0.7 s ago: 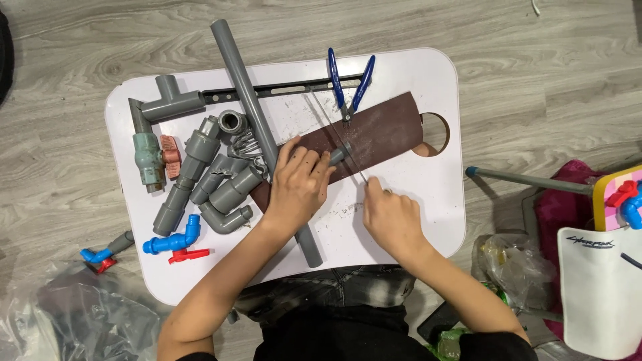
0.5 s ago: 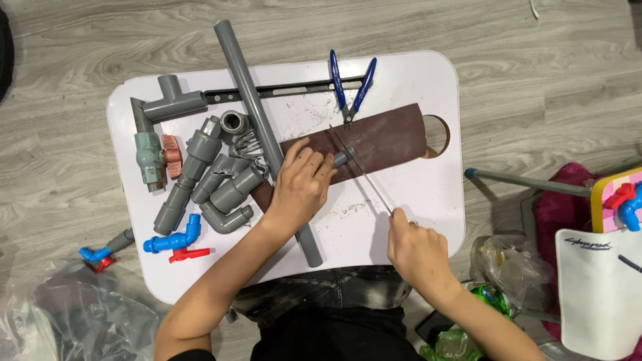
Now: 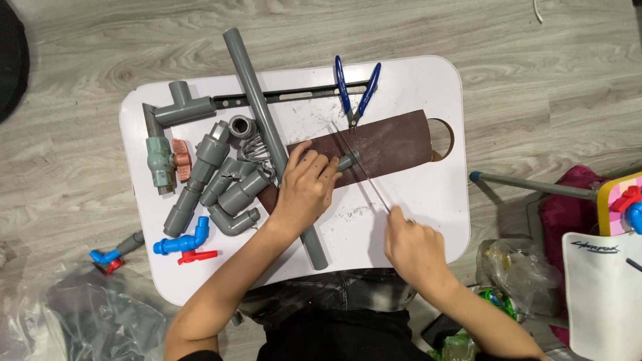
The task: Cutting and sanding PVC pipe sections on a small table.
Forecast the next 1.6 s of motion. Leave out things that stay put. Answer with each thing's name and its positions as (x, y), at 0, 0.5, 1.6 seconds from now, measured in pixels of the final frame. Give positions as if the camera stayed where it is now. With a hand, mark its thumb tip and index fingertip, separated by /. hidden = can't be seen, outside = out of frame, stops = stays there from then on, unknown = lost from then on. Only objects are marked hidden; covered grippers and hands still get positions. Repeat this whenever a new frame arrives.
hacksaw blade: (362, 169) (354, 157) (382, 84)
right hand: (393, 227)/(396, 227) (382, 212)/(386, 212) (399, 148)/(394, 166)

